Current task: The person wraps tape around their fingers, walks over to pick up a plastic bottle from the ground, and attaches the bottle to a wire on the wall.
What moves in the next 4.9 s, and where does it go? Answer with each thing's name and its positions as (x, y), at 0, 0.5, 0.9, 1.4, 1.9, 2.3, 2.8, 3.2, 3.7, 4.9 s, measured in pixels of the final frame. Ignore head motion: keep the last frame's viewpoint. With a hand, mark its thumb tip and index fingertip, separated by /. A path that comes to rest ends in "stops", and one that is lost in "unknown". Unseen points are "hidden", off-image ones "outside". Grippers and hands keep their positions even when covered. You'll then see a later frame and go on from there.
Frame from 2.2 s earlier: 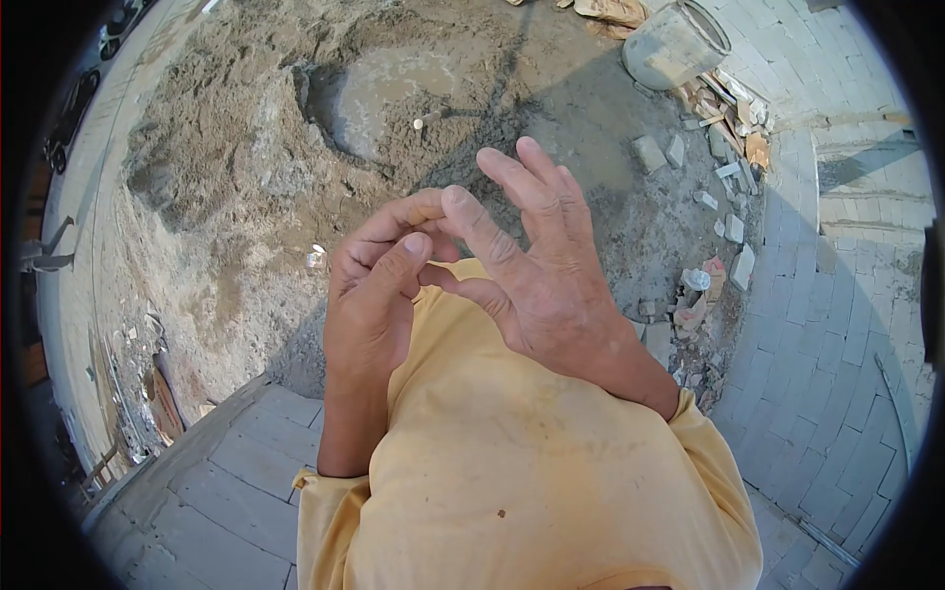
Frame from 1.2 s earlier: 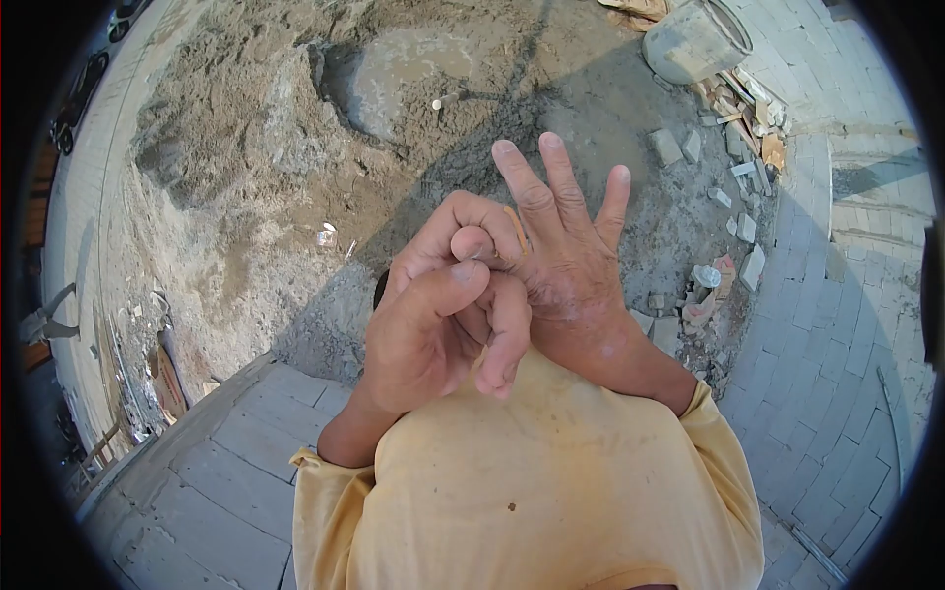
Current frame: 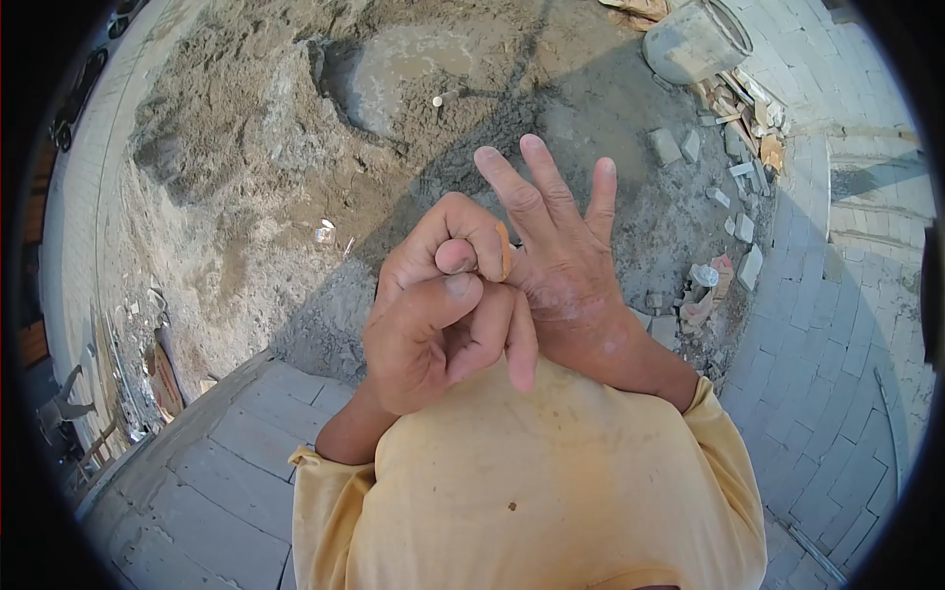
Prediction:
orange adhesive tape strip: (503, 251) (510, 253) (487, 243) (465, 229) (349, 183) hidden hidden hidden hidden hidden
left hand: (464, 270)/(486, 262) (445, 264)/(496, 265) (433, 255)/(474, 260) (431, 249)/(450, 247) (388, 182)/(388, 168) (480, 219)/(493, 243) (456, 241)/(460, 251) (204, 349)/(199, 343) unknown
right hand: (470, 270)/(429, 226) (471, 275)/(460, 219) (463, 286)/(445, 226) (459, 283)/(432, 219) (504, 287)/(500, 214) (551, 239)/(518, 245) (548, 240)/(524, 261) (538, 226)/(521, 252) (560, 212)/(552, 243) (564, 226)/(566, 237)

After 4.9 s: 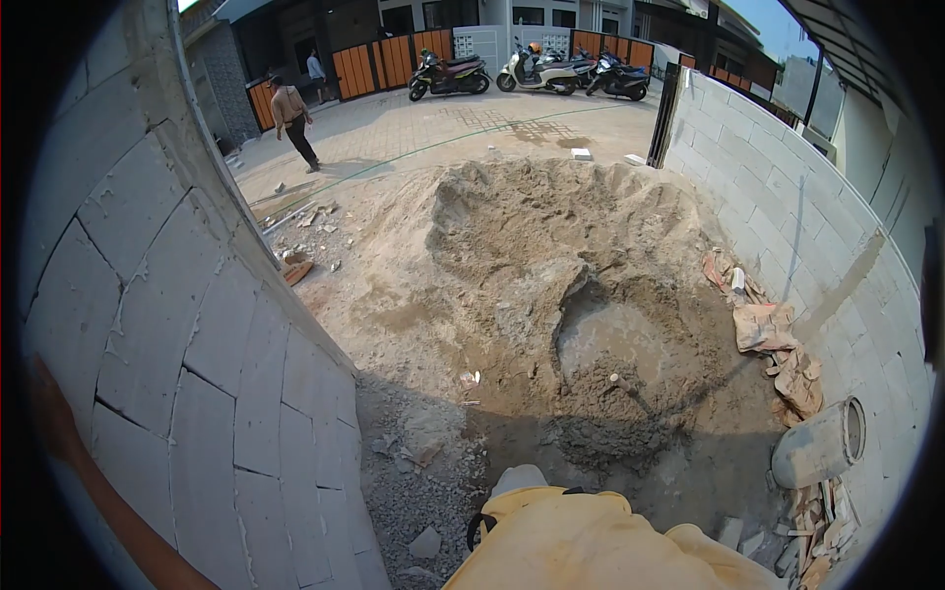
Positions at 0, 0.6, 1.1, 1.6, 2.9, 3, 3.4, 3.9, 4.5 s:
right hand: (610, 498)/(603, 511) (610, 487)/(620, 486) unknown

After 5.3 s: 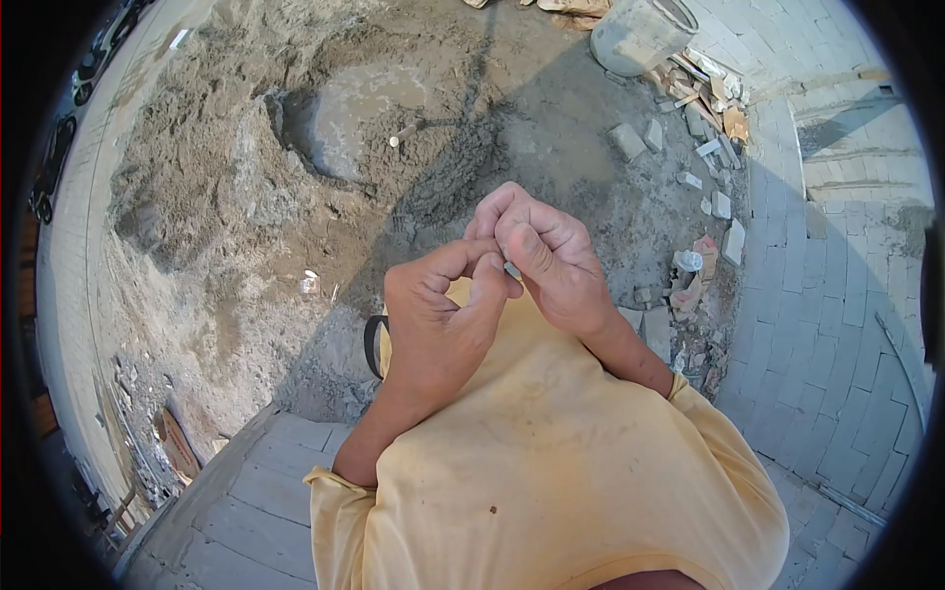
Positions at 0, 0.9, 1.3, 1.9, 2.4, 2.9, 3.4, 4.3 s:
orange adhesive tape strip: (499, 252) hidden hidden (504, 278) (497, 269) (490, 260) (483, 251) hidden
left hand: (488, 253)/(511, 264) (503, 274)/(516, 289) (491, 276)/(503, 301) (504, 279)/(519, 288) (505, 282)/(508, 295) (498, 282)/(495, 299) (471, 257)/(497, 252) (433, 292)/(463, 280)
right hand: (520, 226)/(503, 257) (509, 265)/(512, 277) (496, 270)/(501, 282) (515, 257)/(510, 283) (517, 274)/(529, 287) (499, 270)/(510, 278) (483, 286)/(482, 245) (440, 306)/(416, 255)

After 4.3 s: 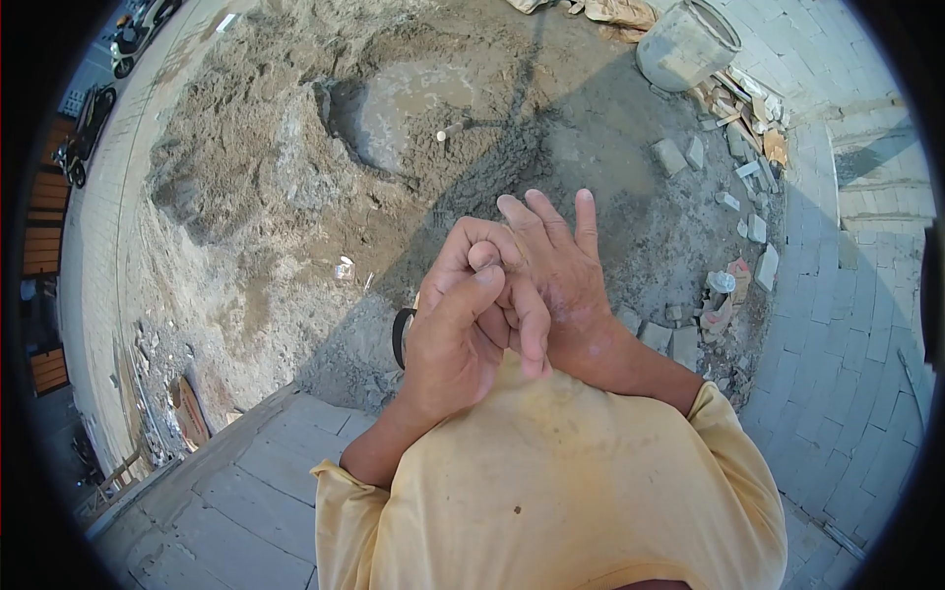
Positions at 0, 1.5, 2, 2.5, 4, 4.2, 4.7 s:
orange adhesive tape strip: hidden (493, 261) (492, 259) (500, 269) hidden (509, 274) (520, 281)
left hand: (486, 252)/(514, 247) (460, 274)/(488, 272) (460, 270)/(489, 268) (460, 274)/(492, 274) (438, 250)/(498, 239) (488, 267)/(519, 268) (543, 290)/(555, 296)
right hand: (484, 282)/(466, 227) (479, 302)/(464, 245) (475, 302)/(451, 249) (480, 302)/(454, 251) (490, 331)/(464, 252) (585, 275)/(541, 280) (575, 250)/(531, 284)

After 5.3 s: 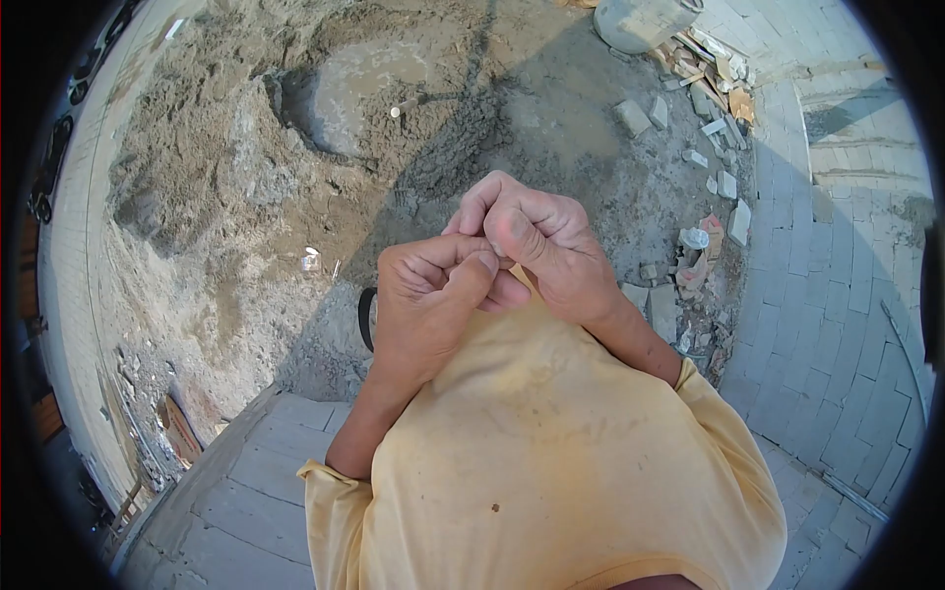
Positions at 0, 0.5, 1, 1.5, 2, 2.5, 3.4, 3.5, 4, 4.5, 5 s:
orange adhesive tape strip: (496, 251) (497, 251) (498, 251) (510, 271) (519, 245) hidden hidden hidden hidden hidden hidden
left hand: (486, 249)/(515, 252) (467, 251)/(493, 266) (495, 255)/(516, 249) (504, 269)/(526, 269) (519, 253)/(534, 263) (488, 239)/(486, 261) (407, 236)/(417, 71) (541, 298)/(487, 80) (488, 258)/(480, 93) (538, 217)/(552, 176) (527, 232)/(513, 202)
right hand: (508, 211)/(476, 242) (465, 237)/(468, 252) (530, 187)/(514, 240) (534, 219)/(489, 250) (532, 224)/(520, 247) (486, 220)/(493, 235) (449, 348)/(352, 26) (590, 118)/outside (546, 208)/(483, 28) (598, 121)/(533, 53) (493, 123)/(461, 57)

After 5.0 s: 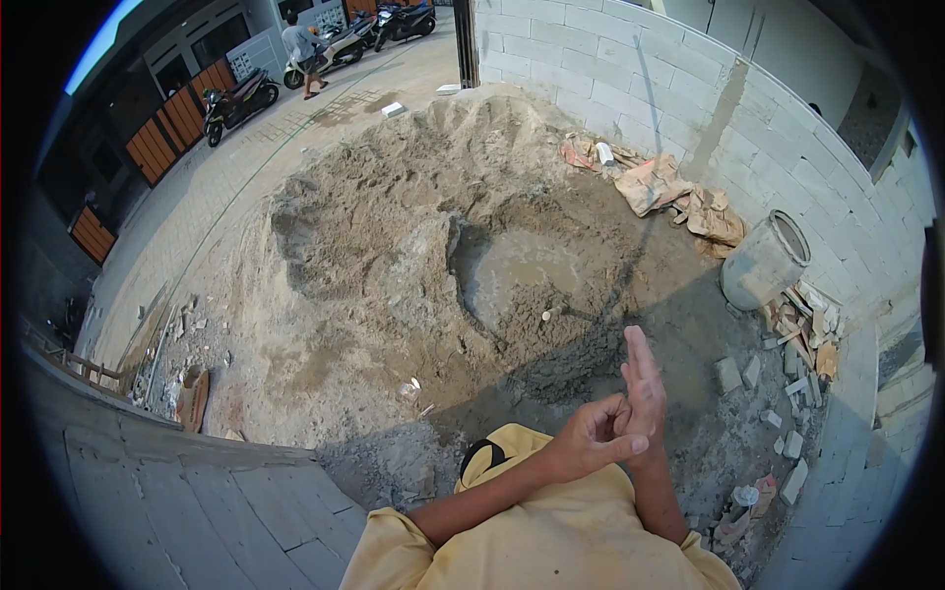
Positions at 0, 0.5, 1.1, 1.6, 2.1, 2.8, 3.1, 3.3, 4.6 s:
orange adhesive tape strip: hidden hidden hidden hidden (558, 387) (540, 374) (537, 381) (537, 382) hidden
left hand: (635, 440)/(631, 422) (638, 437)/(634, 422) (637, 442)/(631, 421) (611, 420)/(617, 399) (543, 396)/(572, 386) (492, 355)/(526, 387) (498, 363)/(530, 390) (498, 365)/(534, 387) (505, 373)/(544, 396)
right hand: (649, 381)/(638, 329) (633, 382)/(625, 341) (626, 385)/(615, 347) (626, 383)/(606, 361) (593, 399)/(583, 393) (596, 388)/(593, 389) (589, 398)/(597, 398) (588, 399)/(601, 401) (592, 402)/(618, 409)

